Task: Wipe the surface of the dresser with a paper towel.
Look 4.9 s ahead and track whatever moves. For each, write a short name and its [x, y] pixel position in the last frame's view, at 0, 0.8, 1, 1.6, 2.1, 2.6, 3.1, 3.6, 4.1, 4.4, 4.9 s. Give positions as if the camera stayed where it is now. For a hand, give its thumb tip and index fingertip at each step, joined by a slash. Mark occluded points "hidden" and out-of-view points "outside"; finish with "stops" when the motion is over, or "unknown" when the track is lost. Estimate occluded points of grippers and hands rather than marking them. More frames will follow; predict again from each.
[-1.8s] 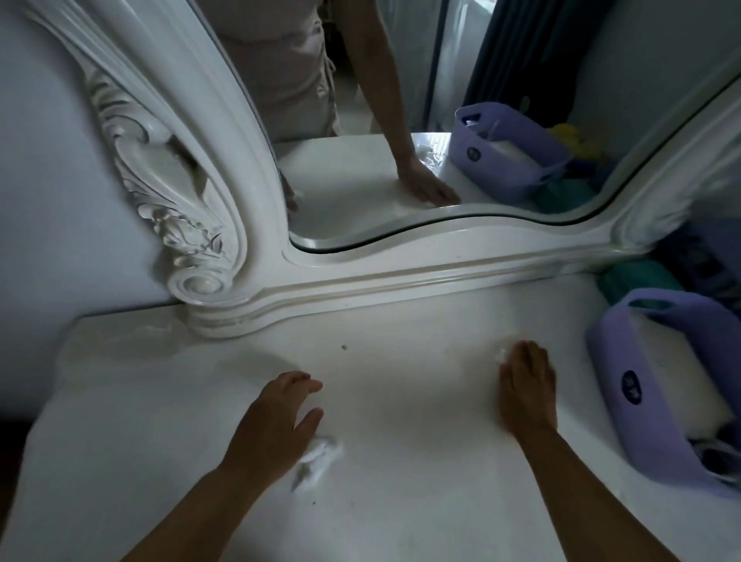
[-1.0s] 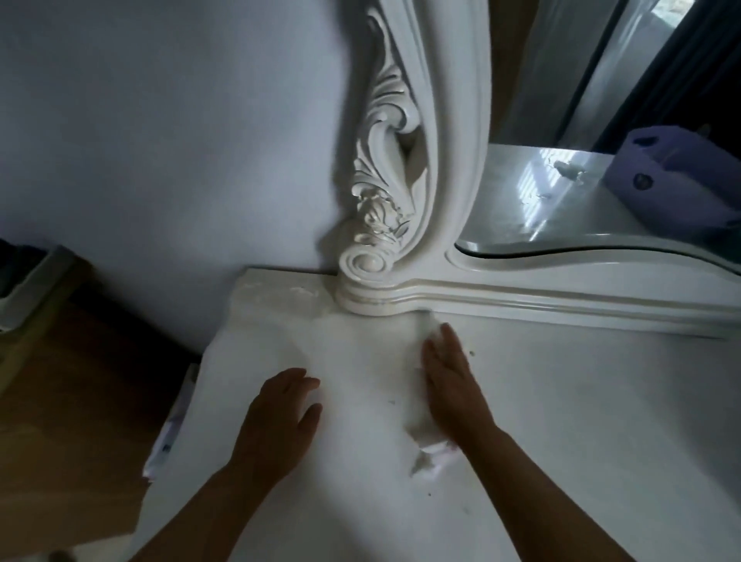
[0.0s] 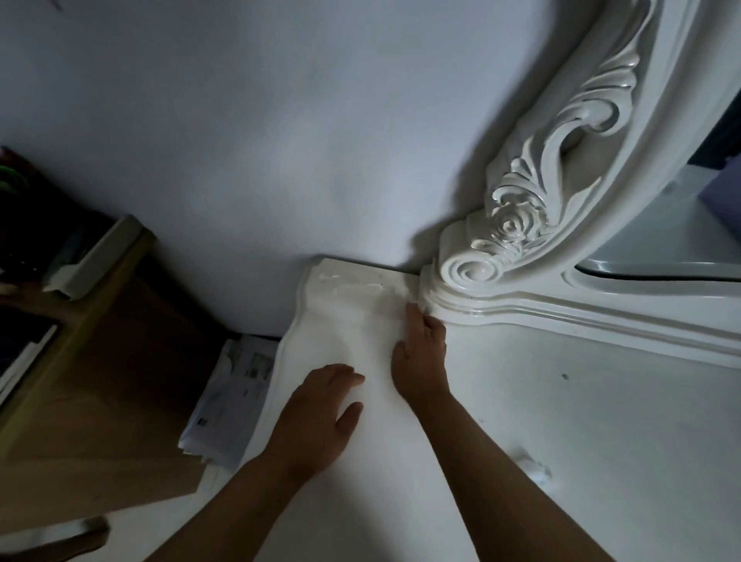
white paper towel: [479, 315] [402, 269] [385, 264] [391, 308] [397, 266] [344, 262] [283, 334] [383, 367] [306, 410] [364, 356] [333, 273]
left hand: [364, 400]/[362, 366] [322, 371]/[325, 348] [301, 364]/[304, 349] [283, 371]/[294, 349] [280, 377]/[288, 364] [268, 384]/[277, 390] [256, 423]/[271, 402] [252, 443]/[265, 425] [246, 441]/[264, 422] [247, 427]/[263, 414] [246, 428]/[264, 416]
right hand: [410, 344]/[411, 305] [368, 296]/[397, 271] [365, 292]/[382, 268] [355, 349]/[386, 311] [370, 293]/[398, 264] [312, 291]/[312, 259] [295, 373]/[282, 338] [368, 417]/[379, 359] [314, 458]/[298, 420] [354, 399]/[358, 353] [315, 302]/[313, 270]

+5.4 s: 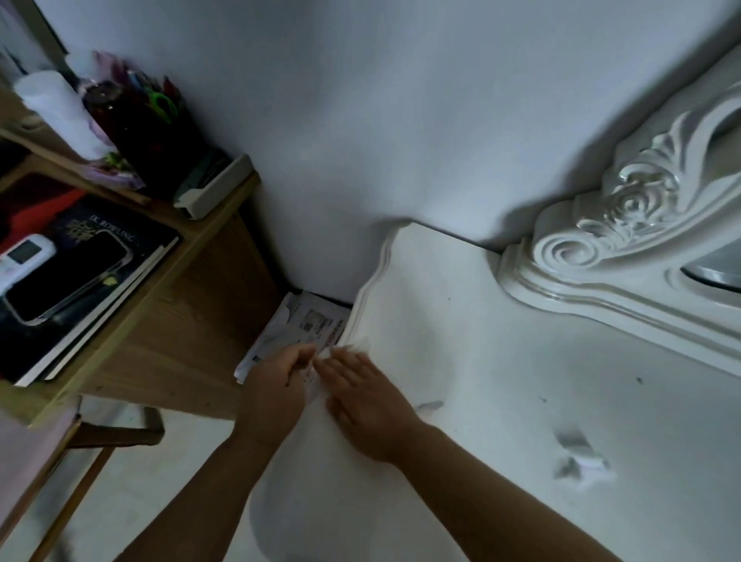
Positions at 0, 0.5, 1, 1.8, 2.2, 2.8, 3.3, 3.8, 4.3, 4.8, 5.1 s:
white paper towel: [338, 351] [382, 486] [492, 383] [314, 526] outside outside [382, 492] [346, 543] outside outside outside
left hand: [295, 360]/[311, 342] [311, 419]/[335, 390] [309, 448]/[328, 416] [265, 518]/[290, 473] [313, 545]/[335, 503] [344, 560]/[368, 520] [212, 556]/[243, 519] [286, 535]/[315, 505] outside/[487, 537] outside outside
right hand: [325, 392]/[316, 352] [381, 552]/[354, 488] [472, 412]/[478, 369] [337, 550]/[294, 534] outside outside/[634, 559] [343, 518]/[353, 462] outside/[322, 545] outside outside outside

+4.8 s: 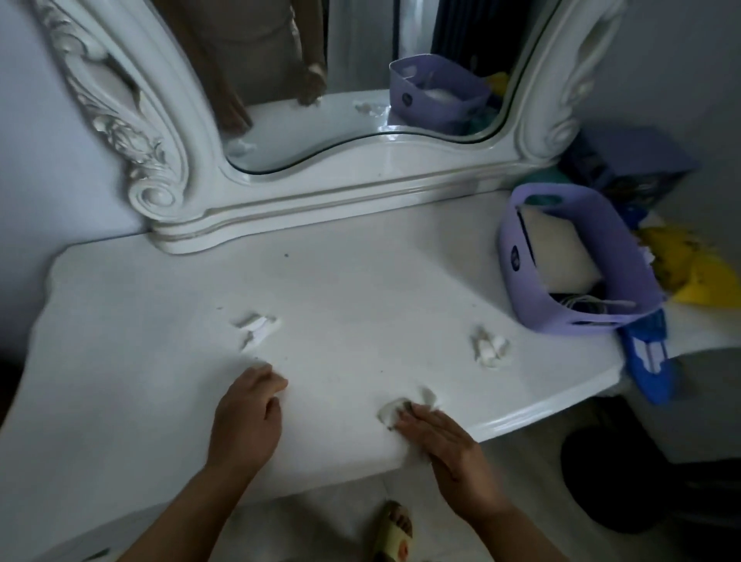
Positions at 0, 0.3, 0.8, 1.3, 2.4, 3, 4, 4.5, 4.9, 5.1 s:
white paper towel: [405, 409] [529, 376] [450, 315] [295, 307] [367, 334] [208, 421] [460, 331] [470, 294] hidden hidden
left hand: [272, 400]/[284, 383] [274, 400]/[284, 390] [271, 400]/[277, 393] [155, 386]/[180, 374] [175, 375]/[196, 356] [164, 376]/[187, 358] [250, 354]/[267, 338] [269, 357]/[286, 343] [298, 333]/[312, 319] [326, 316]/[342, 302]
right hand: [428, 433]/[399, 410] [548, 403]/[523, 375] [444, 326]/[435, 310] [289, 325]/[284, 300] [365, 351]/[359, 334] [232, 422]/[201, 416] [435, 356]/[462, 337] [449, 309]/[472, 286] [447, 269]/[482, 257] [449, 255]/[486, 246]

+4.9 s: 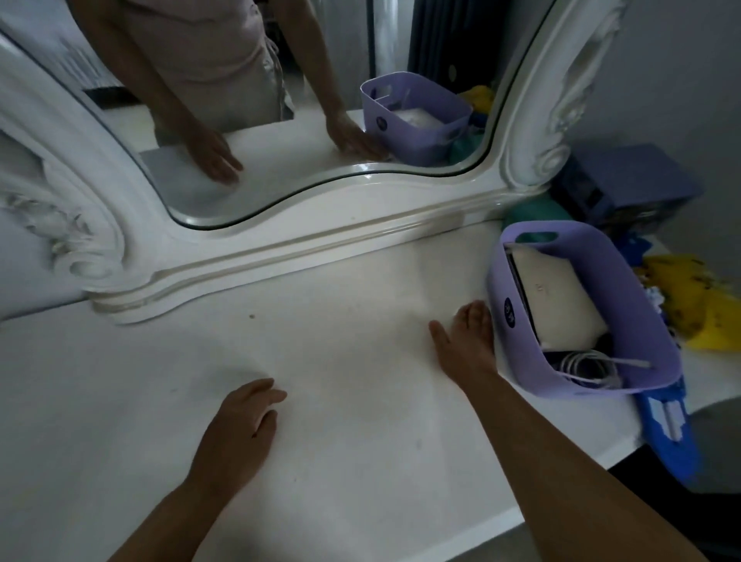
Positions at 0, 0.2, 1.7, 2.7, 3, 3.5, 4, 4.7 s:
white paper towel: hidden hidden [56, 458] [166, 340] [40, 474] [195, 345] [33, 340] outside
left hand: [265, 418]/[282, 398] [298, 394]/[315, 375] outside/[22, 495] [1, 511]/[34, 473] outside/[4, 487] outside outside outside
right hand: [435, 322]/[473, 304] [436, 304]/[477, 290] [57, 515]/[59, 462] [153, 401]/[179, 375] [34, 543]/[29, 480] [170, 394]/[203, 350] [24, 395]/[43, 348] outside

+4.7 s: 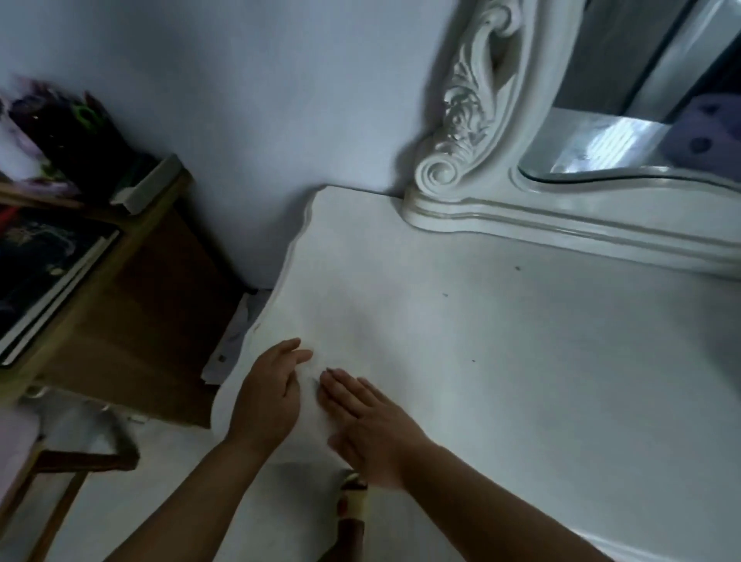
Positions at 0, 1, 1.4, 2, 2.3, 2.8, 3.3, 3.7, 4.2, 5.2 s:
white paper towel: [323, 372] [681, 424] [399, 338] [478, 439] [357, 373] [240, 402] [447, 463] [273, 427] [185, 391] [241, 374]
left hand: [291, 365]/[307, 351] [312, 433]/[327, 410] [224, 423]/[243, 400] [214, 425]/[243, 404] [174, 423]/[197, 404] [167, 420]/[191, 403] [205, 436]/[232, 414] [172, 430]/[195, 410] [145, 436]/[150, 385] [232, 374]/[215, 379]
right hand: [322, 431]/[316, 376] [632, 449]/[671, 430] [377, 387]/[395, 345] [442, 495]/[465, 455] [335, 427]/[359, 374] [225, 444]/[219, 420] [430, 500]/[424, 468] [260, 469]/[248, 443] [179, 403]/[173, 395] [286, 407]/[281, 381]

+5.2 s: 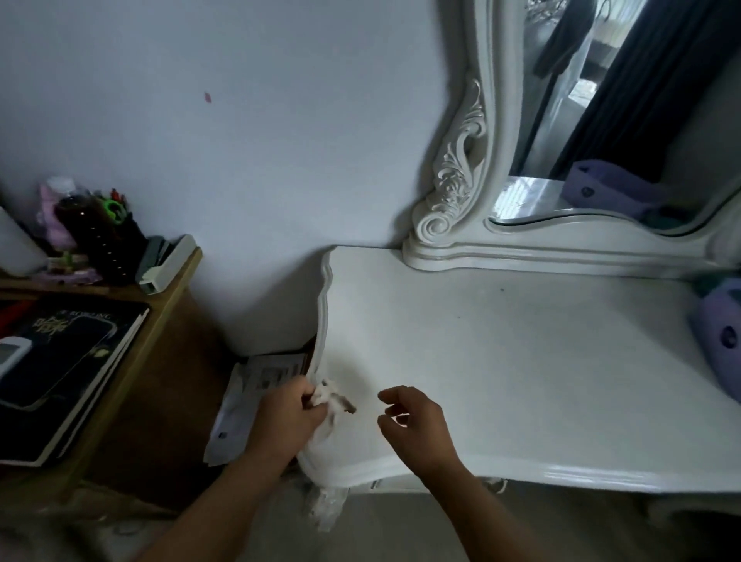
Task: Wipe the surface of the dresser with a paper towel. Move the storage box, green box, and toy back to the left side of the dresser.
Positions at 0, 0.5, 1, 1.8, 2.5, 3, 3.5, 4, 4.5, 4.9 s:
white paper towel: [329, 403] [336, 427] [340, 415] [340, 415] [340, 415] [340, 415] [340, 415] [340, 415] hidden hidden
purple storage box: [721, 336] [721, 336] [721, 336] outside [667, 310] [441, 325] [357, 303] [348, 297] [314, 298] [314, 298]
left hand: [323, 404]/[313, 409] [339, 428]/[341, 420] [497, 374]/[497, 364] outside [657, 309]/[652, 304] [447, 326]/[449, 326] [352, 286]/[357, 290] [340, 276]/[333, 277] [497, 272]/[488, 262] [682, 310]/[666, 296]
right hand: [383, 417]/[374, 395] [452, 428]/[445, 413] [576, 401]/[570, 388] outside outside [539, 310]/[553, 322] [437, 278]/[439, 292] [421, 268]/[420, 270] [535, 292]/[533, 287] [724, 330]/[722, 326]

